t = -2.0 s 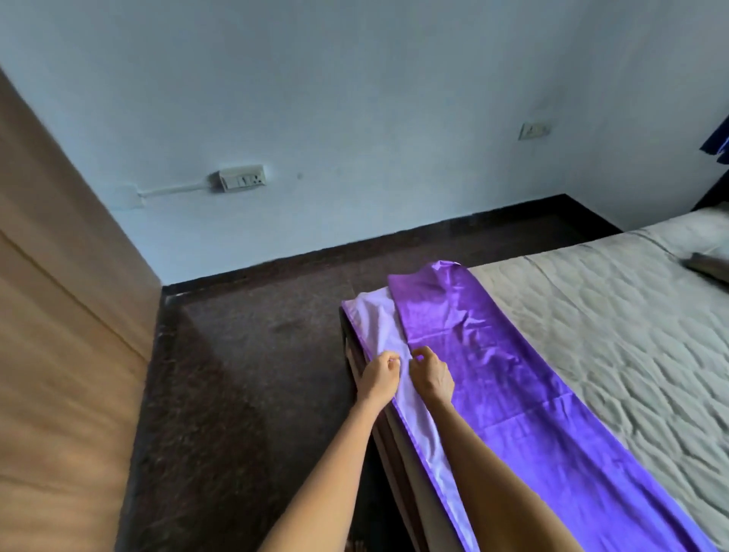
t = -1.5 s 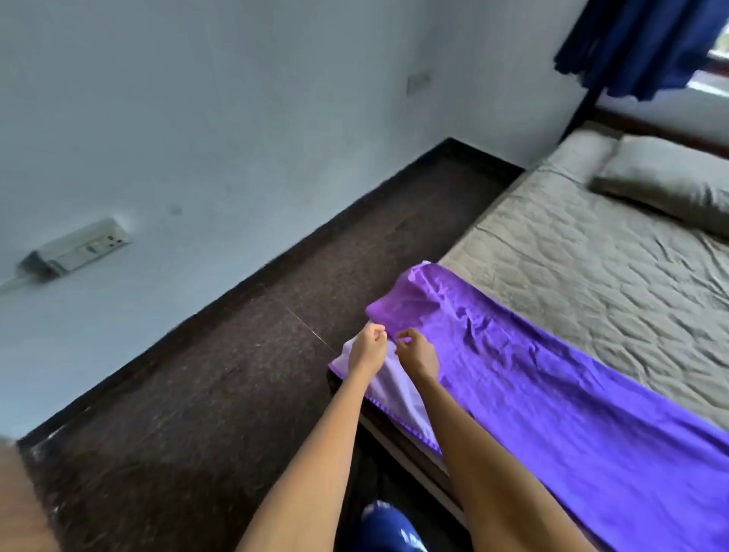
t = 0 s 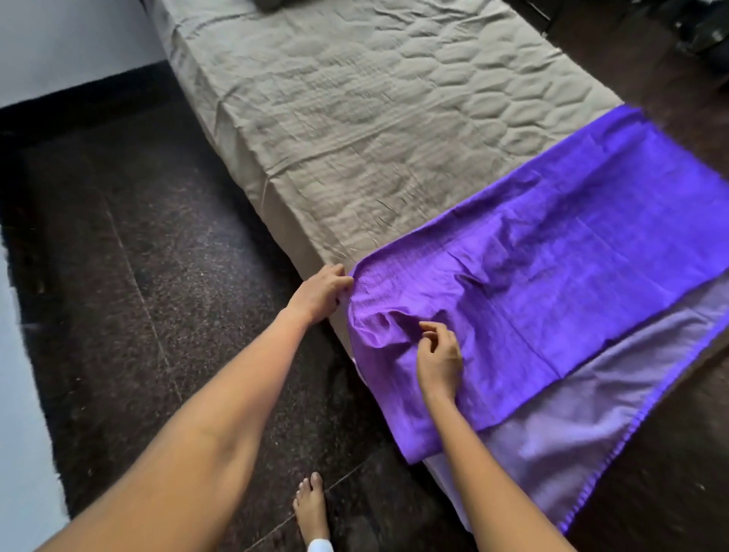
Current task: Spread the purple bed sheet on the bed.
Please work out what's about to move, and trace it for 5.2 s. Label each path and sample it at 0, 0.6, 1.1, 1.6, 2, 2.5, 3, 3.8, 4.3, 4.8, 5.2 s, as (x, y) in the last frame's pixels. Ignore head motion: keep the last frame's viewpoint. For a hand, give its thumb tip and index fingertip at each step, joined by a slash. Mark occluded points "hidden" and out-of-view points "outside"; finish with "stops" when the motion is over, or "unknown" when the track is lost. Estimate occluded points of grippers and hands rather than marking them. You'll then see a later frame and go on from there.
purple satin bed sheet: (535, 285) (535, 281) (552, 268) (550, 263) (543, 260) (537, 275) (528, 276) (534, 273) (538, 272) (554, 261) (540, 272)
left hand: (332, 296)/(346, 293) (315, 329)/(310, 334) (439, 401)/(444, 379) (438, 368)/(446, 392) (449, 455)/(473, 405) (499, 542)/(507, 525) (501, 544)/(491, 538) outside outside/(525, 549) (521, 420)/(512, 392) (537, 550)/(541, 537)
right hand: (428, 344)/(422, 328) (469, 407)/(490, 421) (493, 390)/(462, 392) (468, 369)/(447, 382) (482, 397)/(458, 403) (516, 534)/(528, 540) (573, 476)/(554, 467) (531, 521)/(530, 522) (566, 525)/(536, 520) (566, 518)/(554, 511) (608, 497)/(561, 473)

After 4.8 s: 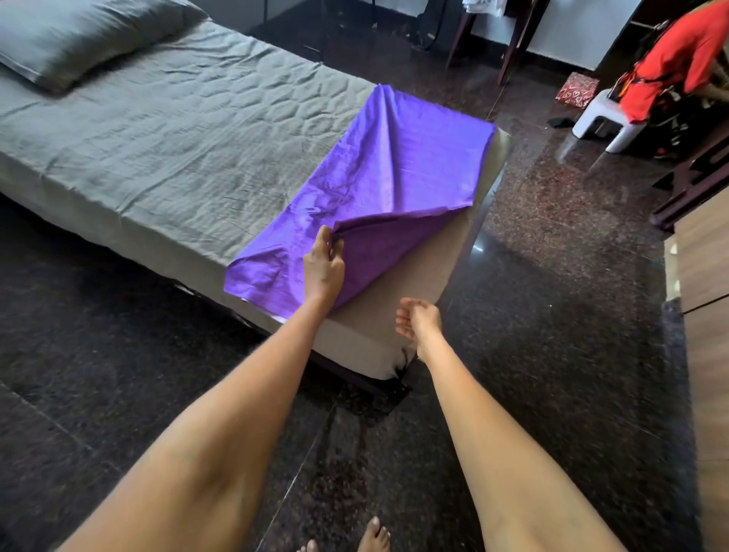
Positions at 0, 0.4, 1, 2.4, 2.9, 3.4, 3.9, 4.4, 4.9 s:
purple satin bed sheet: (376, 193) (364, 201) (370, 193) (366, 198) (372, 202) (385, 189) (391, 185) (386, 201) (374, 216)
left hand: (339, 244)/(332, 238) (392, 321)/(395, 315) (388, 284)/(388, 294) (362, 295)/(371, 260) (340, 277)/(353, 266) (370, 205)/(379, 227) (334, 167)/(333, 165) (371, 230)/(374, 224) (388, 301)/(382, 307)
right hand: (411, 305)/(399, 302) (418, 274)/(404, 289) (409, 263)/(402, 289) (389, 261)/(374, 268) (372, 328)/(377, 297) (370, 203)/(374, 199) (385, 260)/(385, 260) (375, 360)/(373, 344) (401, 348)/(411, 350)

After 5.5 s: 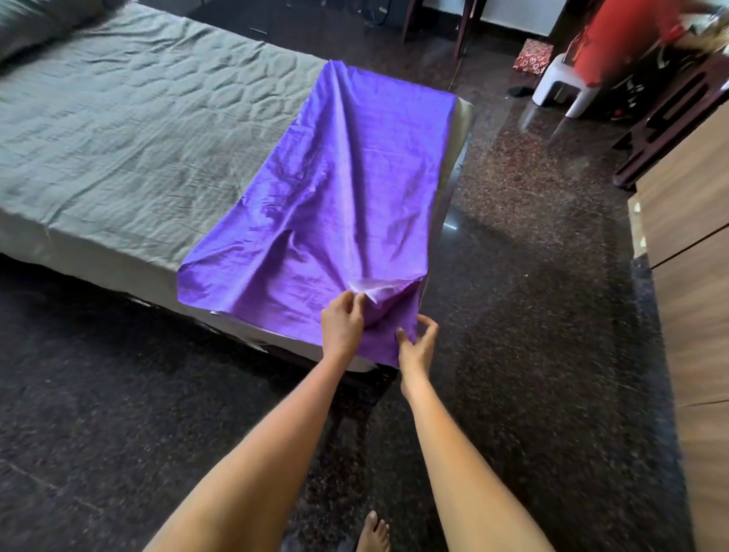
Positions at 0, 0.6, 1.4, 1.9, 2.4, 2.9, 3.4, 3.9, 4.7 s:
purple satin bed sheet: (336, 199) (330, 205) (309, 164) (303, 160) (305, 155) (304, 154) (300, 155) (298, 186) (309, 195)
left hand: (371, 305)/(364, 317) (327, 326)/(334, 310) (179, 272)/(183, 257) (233, 296)/(227, 270) (201, 226)/(201, 232) (165, 237)/(167, 227) (183, 237)/(190, 227) (154, 304)/(152, 295) (185, 285)/(173, 288)
right hand: (398, 337)/(406, 322) (391, 330)/(391, 329) (381, 224)/(390, 217) (374, 206)/(384, 198) (386, 219)/(395, 215) (382, 195)/(391, 193) (400, 204)/(404, 196) (388, 309)/(391, 301) (388, 325)/(408, 328)

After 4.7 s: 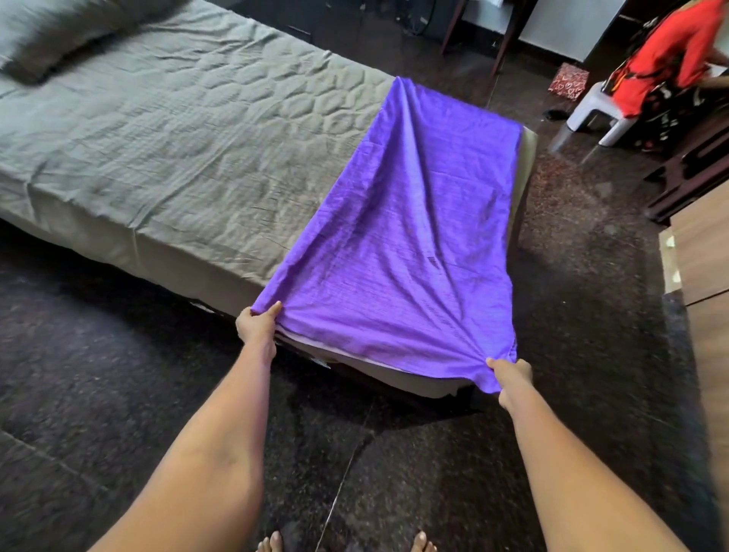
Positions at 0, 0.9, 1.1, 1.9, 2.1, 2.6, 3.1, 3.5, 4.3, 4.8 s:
purple satin bed sheet: (419, 228) (405, 227) (398, 233) (405, 223) (407, 220) (424, 225) (419, 226) (407, 213) (422, 180) (433, 177)
left hand: (282, 305)/(274, 309) (234, 304)/(226, 323) (232, 326)/(219, 343) (359, 325)/(358, 299) (356, 311)/(338, 291) (469, 310)/(458, 284) (487, 285)/(465, 280) (498, 207)/(480, 203) (527, 142)/(512, 143) (517, 129)/(513, 138)
right hand: (485, 362)/(501, 365) (487, 389)/(491, 399) (473, 408)/(483, 419) (414, 337)/(430, 319) (464, 339)/(489, 339) (481, 328)/(485, 335) (492, 241)/(500, 243) (497, 175)/(496, 167) (524, 126)/(522, 125) (497, 133)/(498, 135)

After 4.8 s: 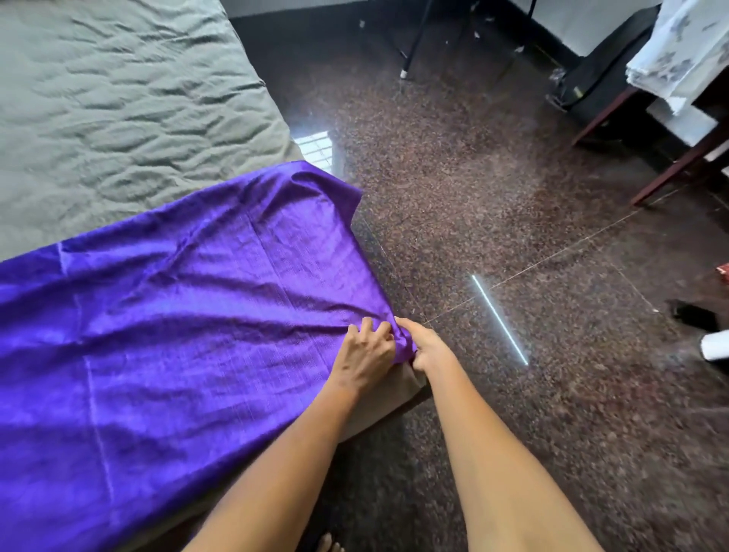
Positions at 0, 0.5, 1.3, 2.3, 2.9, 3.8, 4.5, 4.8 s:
purple satin bed sheet: (131, 347) (119, 389) (123, 380) (123, 380) (123, 380) (123, 380) (128, 361) (132, 378)
left hand: (379, 352)/(376, 358) (412, 418)/(413, 388) (175, 464)/(137, 448) outside outside (276, 214)/(260, 198) (298, 206)/(286, 185) (289, 211)/(273, 190)
right hand: (389, 323)/(387, 328) (432, 356)/(450, 342) (197, 483)/(184, 454) outside outside (285, 192)/(290, 177) (339, 168)/(354, 176) (296, 201)/(299, 191)

